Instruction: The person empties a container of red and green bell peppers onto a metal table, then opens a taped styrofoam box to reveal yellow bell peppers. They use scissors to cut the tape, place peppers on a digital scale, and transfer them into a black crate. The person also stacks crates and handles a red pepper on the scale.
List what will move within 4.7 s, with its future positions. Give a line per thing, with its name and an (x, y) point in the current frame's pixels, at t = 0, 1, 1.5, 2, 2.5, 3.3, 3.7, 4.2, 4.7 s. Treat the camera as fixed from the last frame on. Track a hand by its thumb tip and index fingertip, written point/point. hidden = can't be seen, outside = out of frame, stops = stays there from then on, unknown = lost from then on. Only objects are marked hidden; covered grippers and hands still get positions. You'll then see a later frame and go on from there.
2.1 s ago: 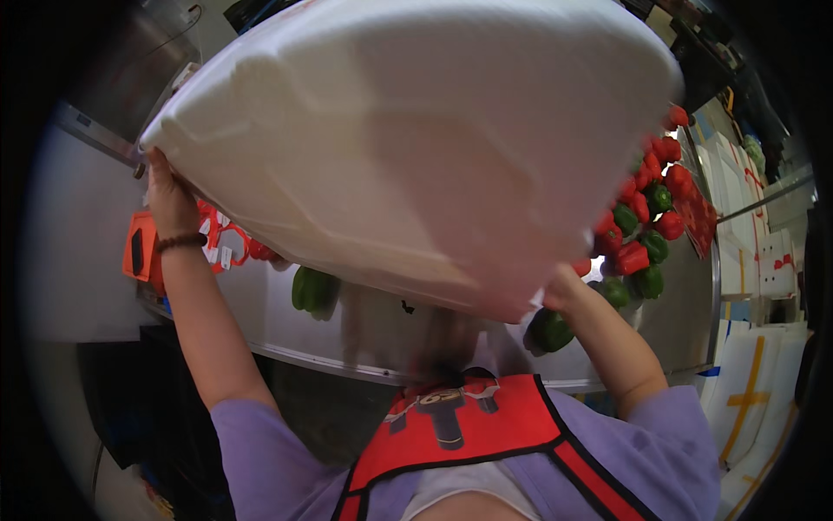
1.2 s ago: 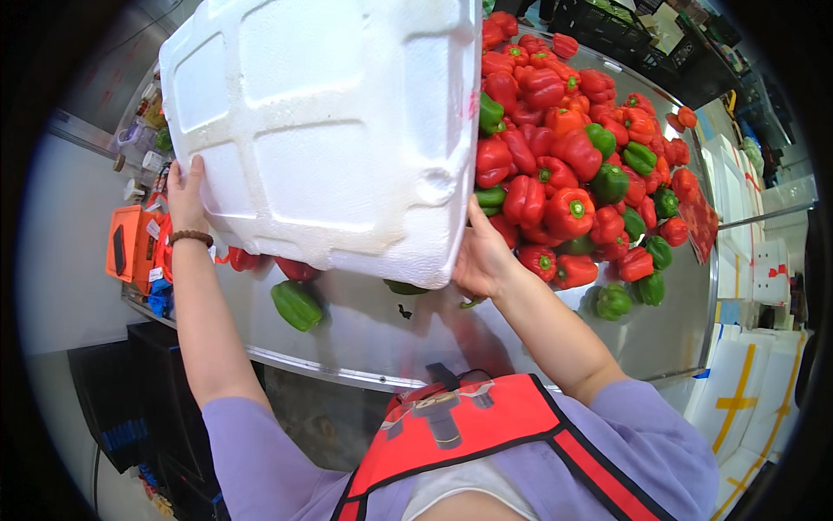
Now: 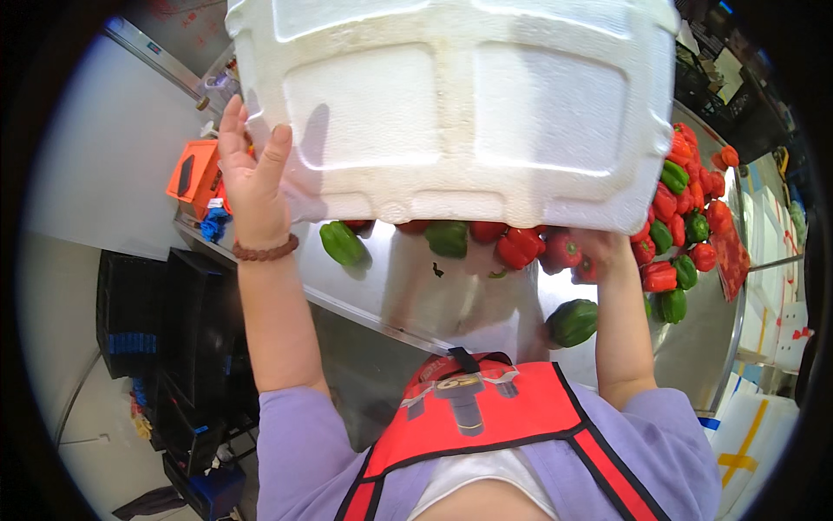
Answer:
open white styrofoam box with red print: (456, 111) (551, 222) (651, 399) (664, 440) (706, 426) (756, 349) (787, 297) (780, 306) (780, 306)
left hand: (279, 125)/(245, 100) (478, 208)/(516, 224) (653, 395)/(647, 398) (637, 462)/(653, 445) (713, 421)/(712, 413) (723, 348)/(715, 345) (711, 351)/(704, 349) (717, 351)/(715, 347) (724, 380)/(727, 364)
right hand: (608, 184)/(583, 172) (629, 410)/(656, 396) outside/(604, 518) outside (671, 519)/outside (753, 430)/(763, 424) unknown

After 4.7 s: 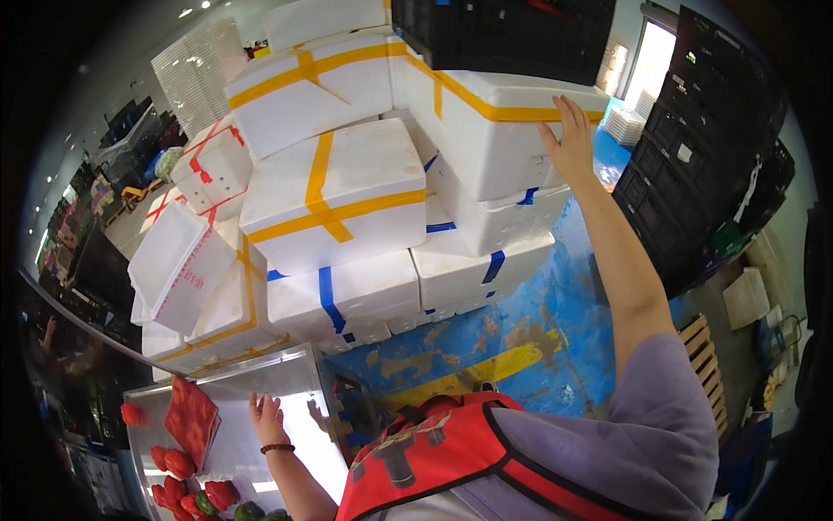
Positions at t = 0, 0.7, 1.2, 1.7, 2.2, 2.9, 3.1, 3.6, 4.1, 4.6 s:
closed styrofoam box with yellow tape: (336, 195) (336, 195) (331, 193) (333, 199) (340, 209) (344, 208) (355, 205) (340, 206) stops
yellow tape strip: (328, 216) (328, 216) (328, 216) (328, 216) (328, 216) (328, 216) (328, 216) (328, 216) (364, 231) (369, 234)
left hand: (266, 398)/(254, 393) (341, 322)/(331, 320) (244, 239)/(241, 248) (243, 224)/(247, 230) (274, 261)/(268, 269) (299, 380)/(288, 385) (299, 416)/(290, 420) (301, 372)/(296, 370) (336, 324)/(335, 321) (337, 332)/(337, 329)
right hand: (543, 124)/(556, 99) (493, 227)/(487, 208) (434, 206)/(433, 212) (443, 205)/(439, 207) (449, 200)/(444, 204) (381, 247)/(379, 251) (378, 252)/(377, 257) (378, 257)/(378, 259) (386, 251)/(387, 252) (387, 250)/(388, 251)

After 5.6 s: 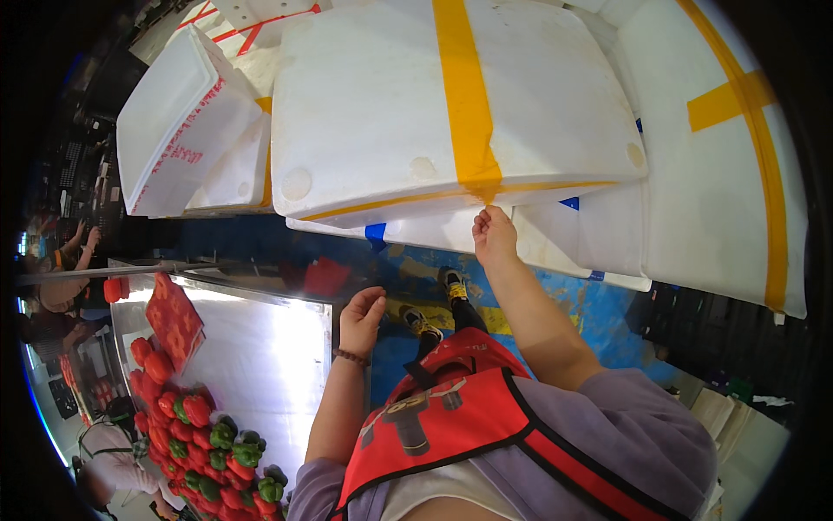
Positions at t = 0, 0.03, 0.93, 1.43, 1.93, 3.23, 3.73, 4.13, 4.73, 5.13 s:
yellow tape strip: (484, 191) (485, 192) (480, 191) (488, 199) (488, 203) (492, 249) (494, 246) (460, 233) (469, 215) (441, 207)
left hand: (382, 300)/(382, 290) (383, 300)/(383, 290) (428, 232)/(434, 233) (430, 234)/(439, 235) (475, 203)/(478, 205) (393, 235)/(423, 251) (343, 222)/(383, 213) (302, 239)/(334, 248) (290, 221)/(311, 226) (288, 216)/(306, 216)
right hand: (489, 206)/(488, 210) (489, 208)/(488, 211) (492, 225)/(486, 227) (486, 220)/(489, 228) (494, 231)/(492, 246) (525, 236)/(517, 237) (522, 237)/(519, 234) (501, 243)/(497, 235) (295, 211)/(286, 195) (299, 215)/(287, 200)

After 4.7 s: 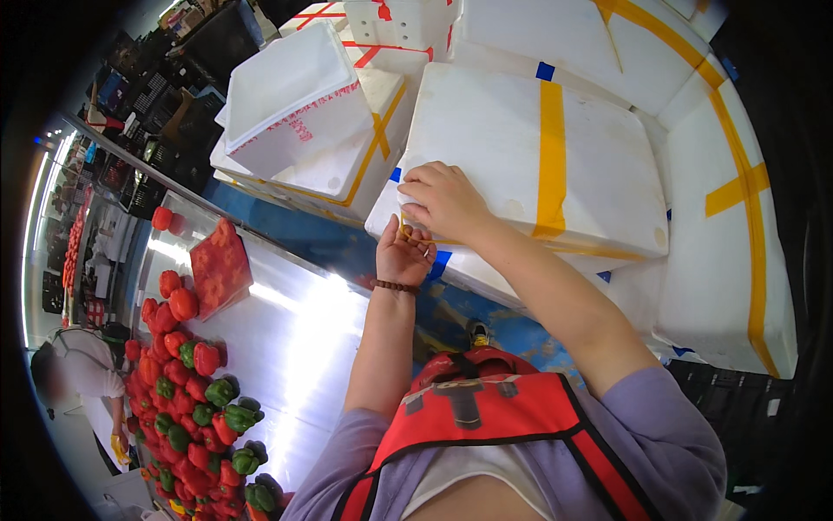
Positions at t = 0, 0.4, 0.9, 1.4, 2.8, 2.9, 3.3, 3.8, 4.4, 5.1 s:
yellow tape strip: (541, 246) (531, 235) (526, 248) (527, 278) (539, 270) stops
left hand: (390, 218)/(407, 228) (390, 214)/(406, 218) (410, 218)/(420, 230) (393, 285)/(395, 281) outside outside (397, 504)/(401, 503) (468, 491)/(473, 489) (520, 518)/(524, 515) outside
right hand: (411, 207)/(408, 194) (413, 212)/(408, 197) (490, 269)/(493, 249) (496, 281)/(502, 265) (495, 228)/(494, 212) (499, 217)/(499, 205) (502, 251)/(501, 225) (453, 421)/(452, 412) (436, 474)/(434, 466) (410, 510)/(410, 505)

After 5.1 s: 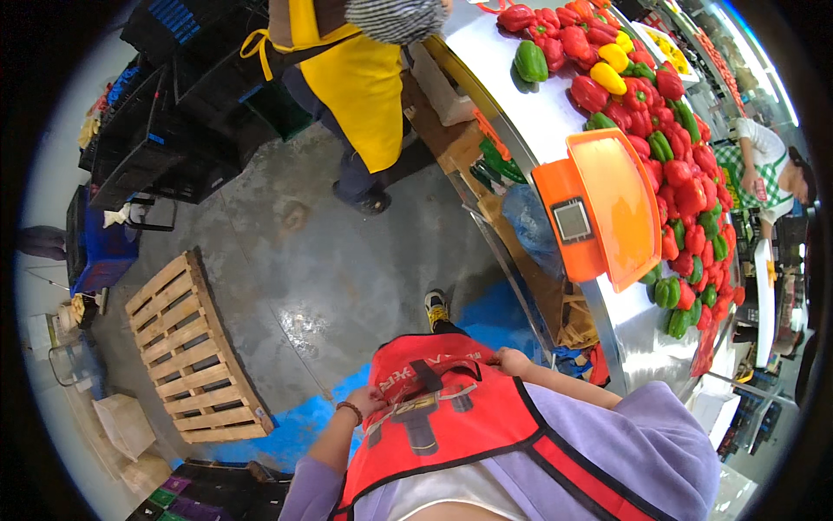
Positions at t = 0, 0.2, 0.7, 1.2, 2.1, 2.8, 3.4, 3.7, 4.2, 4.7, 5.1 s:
orange digital scale: (601, 208) (601, 208) (601, 208) (601, 208) (601, 208) (601, 208) (602, 204) (593, 211) (620, 211) (649, 357) (636, 377)
left hand: (385, 401)/(381, 398) (370, 391)/(367, 387) (299, 335)/(299, 335) (290, 364)/(289, 362) (322, 333)/(323, 333) (402, 254)/(401, 250) (553, 155)/(546, 144) (561, 162)/(561, 161) (596, 101)/(602, 112) (708, 312)/(699, 316) (685, 357)/(671, 358)
right hand: (489, 368)/(488, 364) (476, 355)/(479, 351) (417, 342)/(423, 343) (445, 320)/(447, 327) (511, 356)/(510, 360) (631, 278)/(620, 274) (639, 230)/(653, 227) (653, 234)/(646, 241) (656, 262)/(644, 260) (636, 412)/(633, 403) (631, 420)/(630, 412)

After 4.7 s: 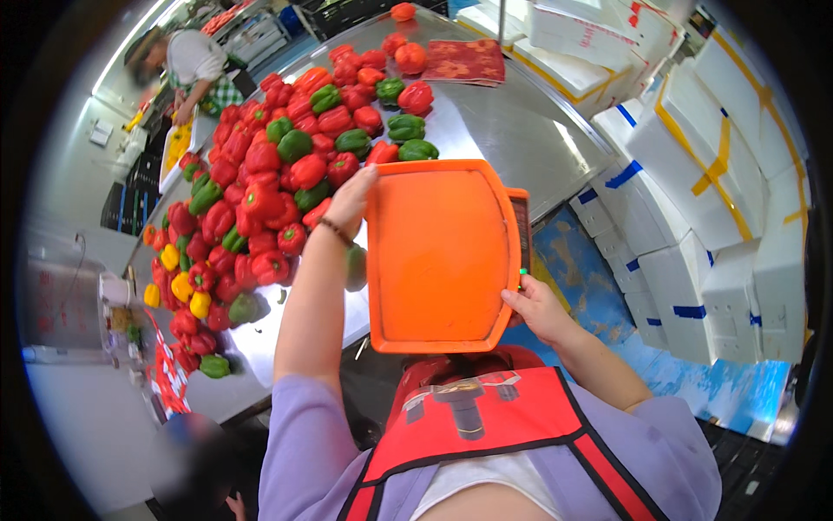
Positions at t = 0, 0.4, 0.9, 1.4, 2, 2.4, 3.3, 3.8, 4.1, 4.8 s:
orange digital scale: (442, 255) (484, 237) (511, 151) (486, 123) (505, 133) (506, 122) (502, 113) (507, 124) (507, 132) (504, 105)
large green bell pepper: (355, 267) (355, 267) (355, 267) (355, 267) (355, 267) (355, 267) (355, 267) (347, 255) (347, 252) (339, 239)
green bell pepper: (376, 204) (376, 204) (376, 204) (376, 204) (376, 204) (376, 204) (354, 216) stops
green bell pepper: (418, 152) (418, 152) (418, 152) (418, 152) (418, 152) (418, 152) (404, 163) (411, 157) stops
left hand: (370, 168)/(385, 169) (457, 150)/(465, 165) (359, 216)/(379, 219) (389, 246)/(395, 246) (511, 208)/(491, 189) (401, 224)/(373, 212) (373, 223)/(344, 204) (344, 254)/(311, 252) (415, 215)/(388, 201) (357, 254)/(315, 255)
right hand: (506, 291)/(498, 286) (526, 276)/(521, 265) (507, 167)/(503, 165) (516, 137)/(511, 143) (578, 114)/(560, 122) (560, 114)/(551, 110) (407, 177)/(401, 145) (548, 89)/(550, 83) (554, 94)/(547, 101) (453, 162)/(441, 141)

